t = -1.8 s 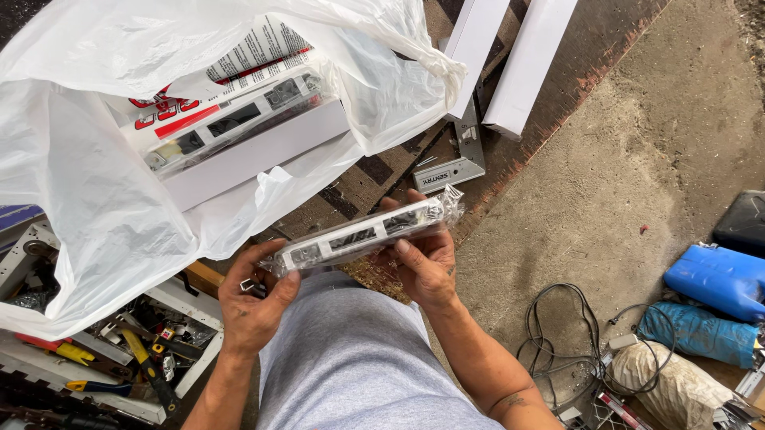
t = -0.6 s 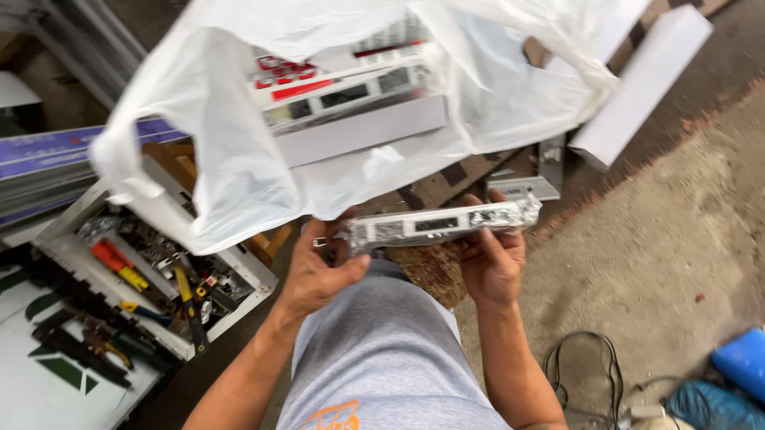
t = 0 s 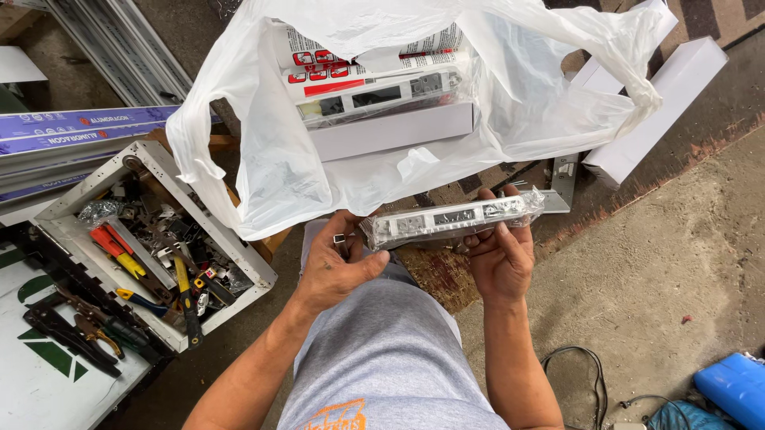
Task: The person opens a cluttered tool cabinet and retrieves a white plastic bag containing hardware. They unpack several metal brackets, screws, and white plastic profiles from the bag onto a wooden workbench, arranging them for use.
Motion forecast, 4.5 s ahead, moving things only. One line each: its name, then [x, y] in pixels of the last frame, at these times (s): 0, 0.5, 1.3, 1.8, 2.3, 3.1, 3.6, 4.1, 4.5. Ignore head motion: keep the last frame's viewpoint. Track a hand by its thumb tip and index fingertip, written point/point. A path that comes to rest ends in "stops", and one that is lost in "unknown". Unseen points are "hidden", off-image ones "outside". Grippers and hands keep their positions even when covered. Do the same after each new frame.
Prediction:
white plastic bag: [400, 107] [400, 107] [400, 107] [400, 107] [400, 107] [378, 92] [336, 43] [373, 68] [347, 76]
plastic-wrapped white window latch: [452, 220] [459, 216] [454, 217] [454, 216] [458, 214] hidden hidden hidden [400, 189]
plastic-wrapped white window latch: [377, 98] [377, 98] [377, 98] [377, 98] [377, 98] [358, 121] [408, 94] [655, 206] [663, 215]
small metal bracket: [341, 241] [343, 237] [341, 237] [338, 230] [333, 230] [212, 252] [157, 279] hidden hidden
left hand: [385, 258]/[377, 218] [368, 233]/[382, 219] [376, 241]/[376, 225] [357, 219]/[376, 227] [367, 234]/[374, 221] [264, 217]/[239, 187] [241, 230]/[203, 130] [264, 185]/[241, 150] [250, 154]/[236, 139]
right hand: [502, 225]/[510, 189] [507, 225]/[512, 209] [493, 227]/[509, 187] [502, 220]/[502, 211] [514, 224]/[511, 203] [396, 132]/[382, 98] [476, 133]/[467, 94] [636, 229]/[646, 185] [644, 229]/[658, 198]

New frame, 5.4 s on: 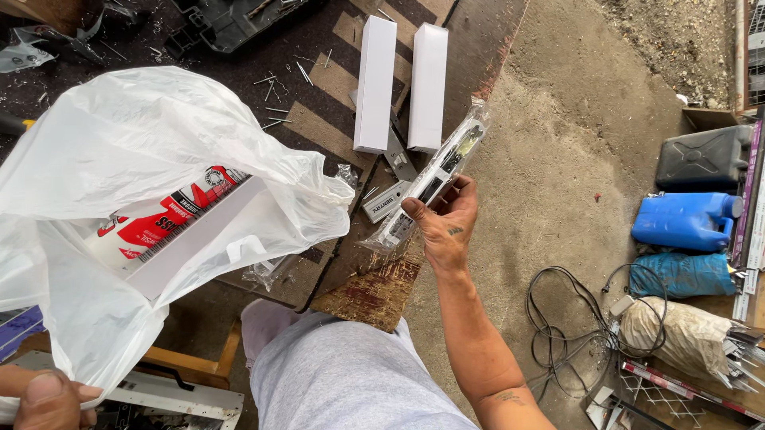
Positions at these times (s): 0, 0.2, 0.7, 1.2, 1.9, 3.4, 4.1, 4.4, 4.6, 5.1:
white plastic bag: [149, 209] [148, 207] [152, 211] [155, 210] [143, 223] [19, 246] [5, 237] outside outside outside
plastic-wrapped white window latch: [433, 179] [435, 179] [416, 188] [415, 191] [268, 275] stops
long white box: [197, 236] [197, 236] [197, 236] [197, 236] [197, 236] [415, 118] [48, 277] stops
left hand: [98, 352]/[88, 357] [96, 354]/[87, 361] [71, 384]/[79, 411] [67, 383]/[63, 386] [118, 385]/[20, 342] [82, 413]/outside [27, 419]/outside outside outside [55, 426]/outside
right hand: [410, 204]/[438, 180] [410, 203]/[438, 181] [424, 189]/[433, 175] [427, 188]/[432, 171] [356, 246]/[359, 216] [399, 132]/[396, 99] [163, 208]/[151, 193] [150, 171]/[127, 156] [309, 141]/[294, 132] [299, 181]/[284, 176]

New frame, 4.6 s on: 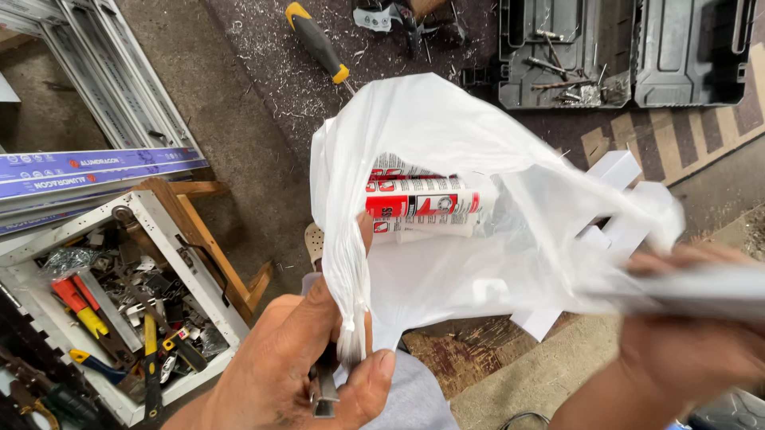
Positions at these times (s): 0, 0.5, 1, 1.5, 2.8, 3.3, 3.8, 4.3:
white plastic bag: [454, 203] [473, 233] [457, 218] [443, 226] [443, 209] [434, 202] [422, 202] [450, 198]
small metal bracket: [324, 388] [342, 415] hidden hidden hidden hidden hidden [362, 380]
left hand: [381, 361]/[355, 216] [407, 379]/[379, 245] [401, 377]/[384, 251] [392, 375]/[370, 258] [414, 378]/[379, 266] [407, 375]/[381, 260] [397, 370]/[353, 258] [413, 343]/[378, 225]
right hand: [667, 291]/[661, 274] [519, 248]/[506, 231] [392, 155]/[389, 136] [462, 153]/[462, 132] [417, 207]/[411, 182] [418, 141]/[410, 115] [440, 140]/[431, 113] [545, 236]/[522, 205]

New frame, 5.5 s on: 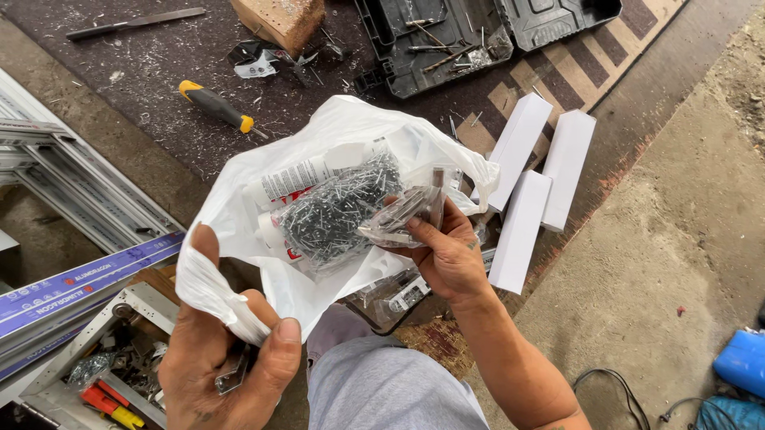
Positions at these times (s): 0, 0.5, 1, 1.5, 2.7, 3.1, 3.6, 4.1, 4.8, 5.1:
white plastic bag: [335, 209] [326, 215] [306, 194] [304, 192] [375, 196] [369, 193] [355, 200] [360, 208] [339, 201] [345, 199]
clear bag of rivets: [338, 213] [338, 213] [338, 213] [317, 227] [445, 253] [411, 280] [413, 290] [412, 293] [414, 271] [423, 271]
small clear packet of metal parts: [404, 215] [372, 159] hidden hidden hidden hidden hidden hidden hidden hidden
small metal bracket: [234, 370] [245, 382] hidden hidden [237, 363] [238, 373] [238, 384] [239, 388] [225, 373] [231, 374]
left hand: [287, 327]/[203, 246] [304, 345]/[237, 242] [294, 347]/[229, 259] [281, 344]/[234, 271] [315, 307]/[235, 221] [315, 324]/[229, 238] [296, 337]/[231, 249] [297, 344]/[234, 251] [288, 324]/[218, 239] [297, 329]/[236, 243]
right hand: [414, 221]/[414, 193] [377, 177]/[369, 147] [373, 255]/[316, 183] [356, 217]/[320, 216] [467, 220]/[435, 215] [428, 301]/[396, 267] [436, 294]/[401, 262] [440, 296]/[387, 271] [425, 271]/[409, 258] [423, 283]/[408, 268]

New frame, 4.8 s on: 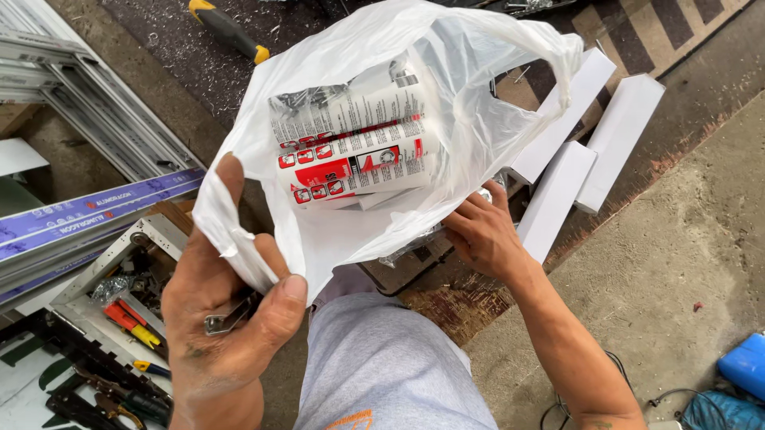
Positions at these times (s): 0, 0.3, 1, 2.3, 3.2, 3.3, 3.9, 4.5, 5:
white plastic bag: [365, 143] [372, 141] [285, 212] [337, 169] [361, 147] [364, 149] [371, 163] [360, 156] [337, 149]
plastic-wrapped white window latch: [439, 234] [439, 234] [439, 234] [439, 234] [439, 234] [439, 234] [439, 234] [439, 234] [427, 245]
clear bag of rivets: [436, 229] [445, 230] hidden [367, 163] stops
small metal bracket: [229, 318] [237, 319] hidden [254, 342] [240, 319] [238, 322] [247, 327] [234, 327] [225, 330]
left hand: [299, 275]/[226, 174] [308, 280]/[247, 180] [313, 277]/[240, 177] [322, 309]/[238, 172] [316, 266]/[245, 228] [321, 267]/[275, 253] [334, 277]/[304, 273] [312, 276]/[275, 237] [298, 287]/[198, 181]
right hand: [447, 231]/[432, 216] [444, 244]/[431, 226] [346, 81]/[327, 58] [376, 69]/[382, 49] [456, 270]/[454, 236] [456, 270]/[451, 242] [472, 256]/[461, 229] [466, 223]/[453, 201] [470, 231]/[446, 213]

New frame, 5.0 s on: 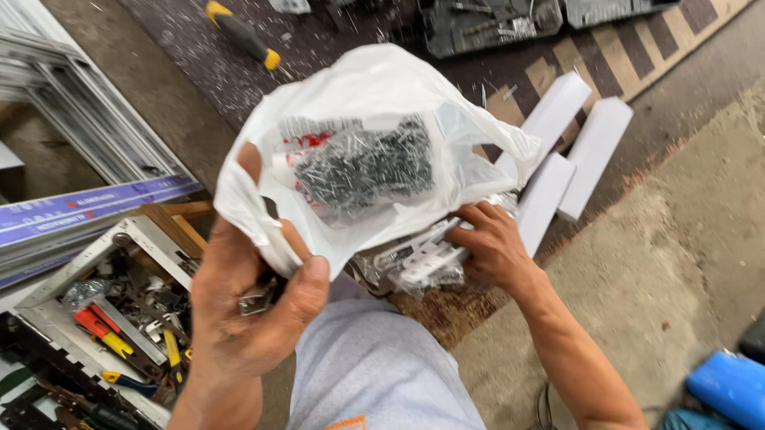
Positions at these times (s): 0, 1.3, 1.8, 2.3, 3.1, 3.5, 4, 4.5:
white plastic bag: [365, 155] [408, 191] [396, 189] [356, 174] [345, 163] [346, 164] [371, 157] [375, 177]
long white box: [541, 203] [605, 146] [675, 168] [362, 210] [345, 162] [361, 146] stops
long white box: [547, 122] [583, 145] [694, 202] [283, 218] [330, 149] [337, 127] stops
long white box: [594, 156] [594, 156] [594, 156] [594, 156] [594, 156] [594, 156] [713, 149] [400, 199]
small metal bracket: [257, 299] [278, 318] [295, 309] [235, 313] [246, 326] [242, 325] [237, 324] [231, 322]
left hand: [321, 268]/[250, 172] [339, 272]/[270, 183] [352, 285]/[289, 174] [293, 286]/[219, 188] [309, 299]/[279, 208] [301, 252]/[251, 176] [315, 270]/[261, 181] [302, 270]/[214, 180]
right hand: [467, 255]/[446, 236] [559, 160]/[615, 136] [604, 226]/[692, 183] [383, 227]/[395, 166] [396, 165]/[407, 140] [532, 173]/[540, 161] [643, 195]/[687, 164] [411, 203]/[369, 179]

